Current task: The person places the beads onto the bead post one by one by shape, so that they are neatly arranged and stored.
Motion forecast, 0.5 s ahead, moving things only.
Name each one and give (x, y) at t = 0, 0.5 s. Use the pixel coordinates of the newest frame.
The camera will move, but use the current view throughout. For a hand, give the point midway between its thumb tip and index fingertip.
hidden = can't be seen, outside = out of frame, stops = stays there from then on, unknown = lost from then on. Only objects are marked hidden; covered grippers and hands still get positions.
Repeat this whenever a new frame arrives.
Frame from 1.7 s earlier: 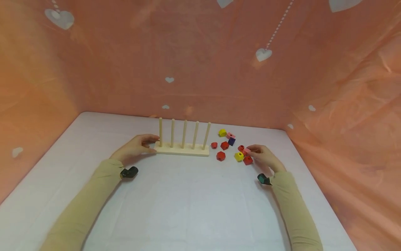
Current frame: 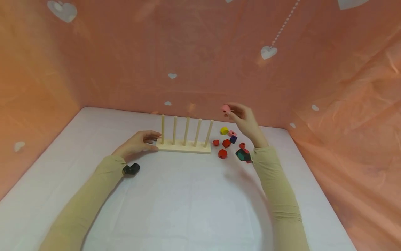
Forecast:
pink wooden bead: (226, 108) (182, 107)
right hand: (223, 109) (180, 107)

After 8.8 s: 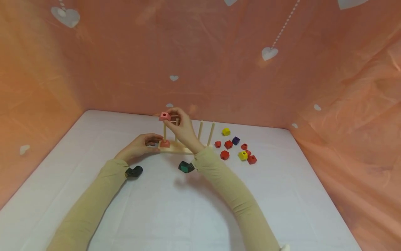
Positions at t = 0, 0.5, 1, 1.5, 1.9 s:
pink wooden bead: (165, 116) (165, 126) (164, 139) stops
right hand: (163, 117) (163, 126) (164, 138) (168, 139) (183, 144)

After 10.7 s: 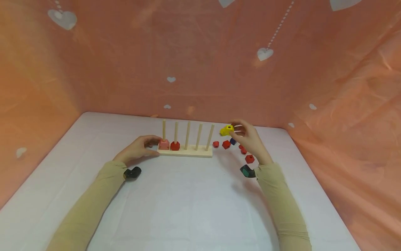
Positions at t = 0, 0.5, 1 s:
yellow pentagonal bead: (229, 129) (199, 115) (177, 119)
right hand: (227, 128) (198, 115) (176, 117)

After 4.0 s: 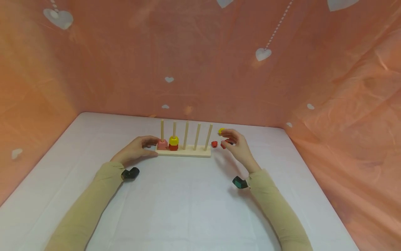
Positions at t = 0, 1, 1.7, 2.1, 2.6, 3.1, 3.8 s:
yellow square bead: (221, 131) (221, 131) (223, 130) (227, 119) (218, 109) (197, 109) (175, 120)
right hand: (219, 137) (219, 131) (221, 131) (224, 119) (216, 109) (193, 109) (171, 119)

